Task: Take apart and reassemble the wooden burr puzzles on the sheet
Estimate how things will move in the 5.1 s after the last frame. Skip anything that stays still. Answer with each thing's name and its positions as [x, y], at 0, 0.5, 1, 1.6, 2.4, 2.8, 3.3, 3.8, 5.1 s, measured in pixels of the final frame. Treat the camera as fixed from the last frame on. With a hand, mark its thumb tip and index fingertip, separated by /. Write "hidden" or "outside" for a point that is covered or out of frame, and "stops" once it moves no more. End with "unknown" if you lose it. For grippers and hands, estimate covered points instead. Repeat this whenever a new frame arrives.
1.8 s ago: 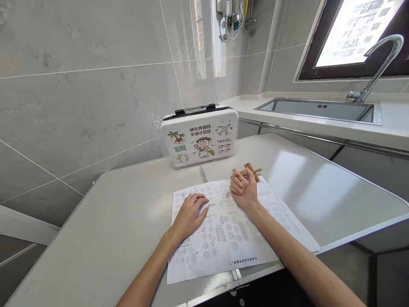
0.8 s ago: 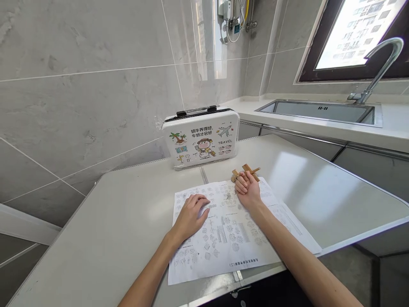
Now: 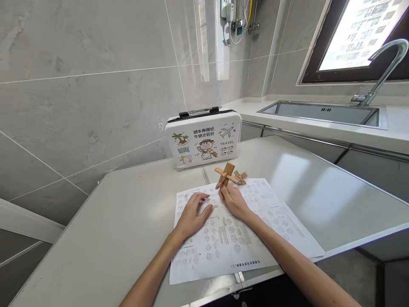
reddish notched wooden puzzle slat: [229, 170] [205, 192] [203, 192] [208, 197] [208, 197] [208, 198] [206, 194] [208, 198] [189, 190]
reddish slotted wooden puzzle slat: [227, 176] [206, 203] [206, 201] [208, 201] [207, 202] [208, 201] [206, 199] [207, 187] [213, 183]
reddish C-shaped wooden puzzle slat: [222, 179] [208, 198] [203, 198] [204, 201] [205, 200] [204, 200] [208, 196] [210, 191] [215, 184]
left hand: [211, 206]/[212, 198] [208, 215]/[204, 183] [212, 210]/[202, 185] [217, 215]/[204, 187] [214, 216]/[205, 185] [216, 216]/[205, 187] [212, 211]/[200, 183] [210, 205]/[211, 197] [188, 193]/[188, 194]
right hand: [220, 184]/[217, 192] [208, 207]/[208, 217] [216, 191]/[216, 202] [214, 190]/[218, 199] [213, 191]/[213, 199] [213, 191]/[216, 200] [216, 188]/[219, 197] [218, 184]/[222, 195] [224, 179]/[228, 190]

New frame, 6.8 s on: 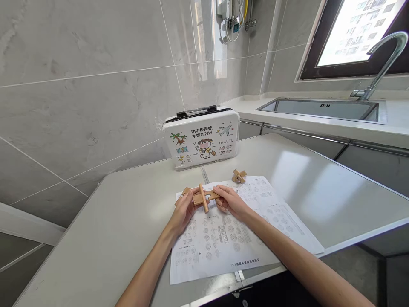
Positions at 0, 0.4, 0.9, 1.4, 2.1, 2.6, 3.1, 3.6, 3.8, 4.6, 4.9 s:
reddish slotted wooden puzzle slat: [204, 199] [205, 200] [201, 199] [200, 198] [195, 199] [196, 198] [195, 197] [193, 195] [198, 196] [201, 202] [202, 202]
reddish C-shaped wooden puzzle slat: [207, 197] [208, 199] [208, 197] [207, 197] [206, 197] [207, 195] [207, 195] [212, 192] [213, 202] [209, 212] [208, 214]
left hand: [193, 190]/[205, 189] [195, 198]/[203, 188] [193, 195]/[200, 188] [193, 195]/[199, 188] [193, 194]/[195, 188] [195, 197]/[196, 187] [195, 197]/[195, 186] [195, 191]/[194, 188] [199, 195]/[197, 193] [202, 201]/[201, 200] [204, 202]/[203, 201]
right hand: [214, 187]/[218, 197] [214, 188]/[216, 197] [213, 188]/[215, 197] [213, 189]/[215, 198] [213, 189]/[216, 198] [213, 189]/[217, 197] [214, 188]/[216, 196] [219, 181]/[224, 192] [214, 186]/[221, 198] [211, 198]/[213, 200] [209, 199]/[213, 200]

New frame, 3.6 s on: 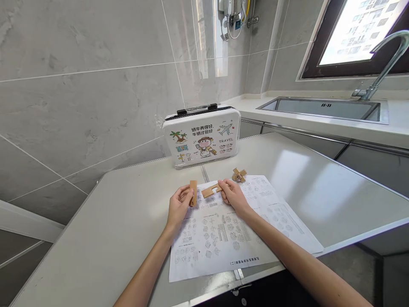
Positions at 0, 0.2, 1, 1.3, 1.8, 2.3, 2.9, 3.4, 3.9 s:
reddish slotted wooden puzzle slat: [193, 194] [197, 195] [200, 200] [201, 200] [200, 199] [199, 198] [190, 199] [181, 199] [181, 199]
reddish C-shaped wooden puzzle slat: [212, 190] [212, 201] [208, 211] [208, 213] [207, 211] [202, 202] [198, 195] [193, 200] [193, 200]
left hand: [194, 190]/[193, 186] [199, 193]/[197, 191] [201, 199]/[201, 198] [203, 200]/[203, 199] [213, 213]/[211, 198] [203, 202]/[203, 194] [203, 201]/[203, 191] [216, 217]/[220, 214] [216, 219]/[221, 219]
right hand: [218, 180]/[224, 191] [213, 185]/[221, 196] [210, 196]/[212, 198] [209, 198]/[212, 199] [211, 195]/[214, 198] [212, 195]/[214, 197] [212, 196]/[214, 197] [215, 193]/[216, 194] [225, 184]/[235, 177]

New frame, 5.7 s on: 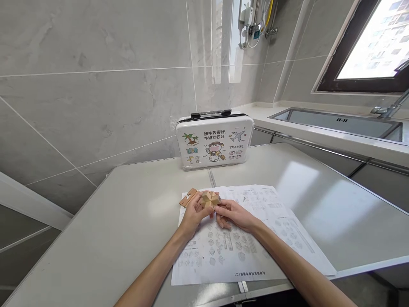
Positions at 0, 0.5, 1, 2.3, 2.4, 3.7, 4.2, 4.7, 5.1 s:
small pale wooden burr puzzle: [210, 200] [212, 202] [209, 201] [206, 197] [205, 195] [211, 205] [211, 208] stops
left hand: [214, 207]/[214, 194] [219, 212]/[212, 195] [218, 206]/[208, 192] [206, 194]/[207, 187] [209, 196]/[209, 188] [213, 217]/[205, 202] [215, 220]/[206, 205] [217, 224]/[208, 208] [216, 225]/[208, 210]
right hand: [215, 207]/[212, 213] [215, 208]/[215, 208] [212, 209]/[210, 198] [214, 207]/[217, 204] [214, 206]/[215, 201] [223, 207]/[225, 209] stops

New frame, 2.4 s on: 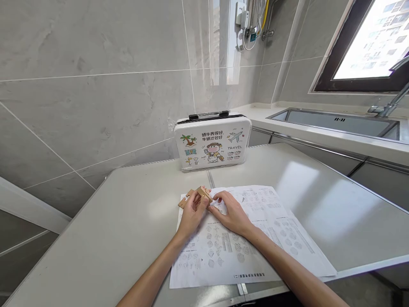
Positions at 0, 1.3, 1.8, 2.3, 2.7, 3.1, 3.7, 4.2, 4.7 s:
small pale wooden burr puzzle: [204, 196] [210, 207] [210, 209] stops
left hand: [207, 197]/[208, 189] [212, 219]/[204, 203] [213, 222]/[205, 207] [215, 226]/[207, 210] [215, 227]/[206, 212] [217, 225]/[208, 202] [180, 182]/[184, 188] stops
right hand: [212, 207]/[213, 202] [222, 208]/[224, 211] [221, 210]/[224, 211] [221, 210]/[222, 209] [221, 210]/[222, 209] [220, 210]/[220, 209] [219, 206]/[219, 212] stops

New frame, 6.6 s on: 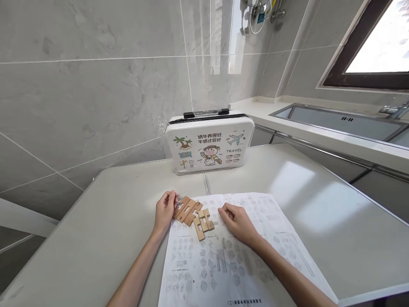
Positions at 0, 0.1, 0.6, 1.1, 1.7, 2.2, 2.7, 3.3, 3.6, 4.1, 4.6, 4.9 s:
left hand: [176, 191]/[178, 199] [176, 191]/[179, 200] [178, 192]/[180, 201] [180, 192]/[181, 201] [191, 215]/[195, 205] [192, 217]/[197, 202] [191, 214]/[186, 196] [191, 213]/[186, 199] [191, 214]/[184, 204] stops
right hand: [219, 209]/[227, 221] [218, 211]/[227, 222] [217, 216]/[227, 225] stops

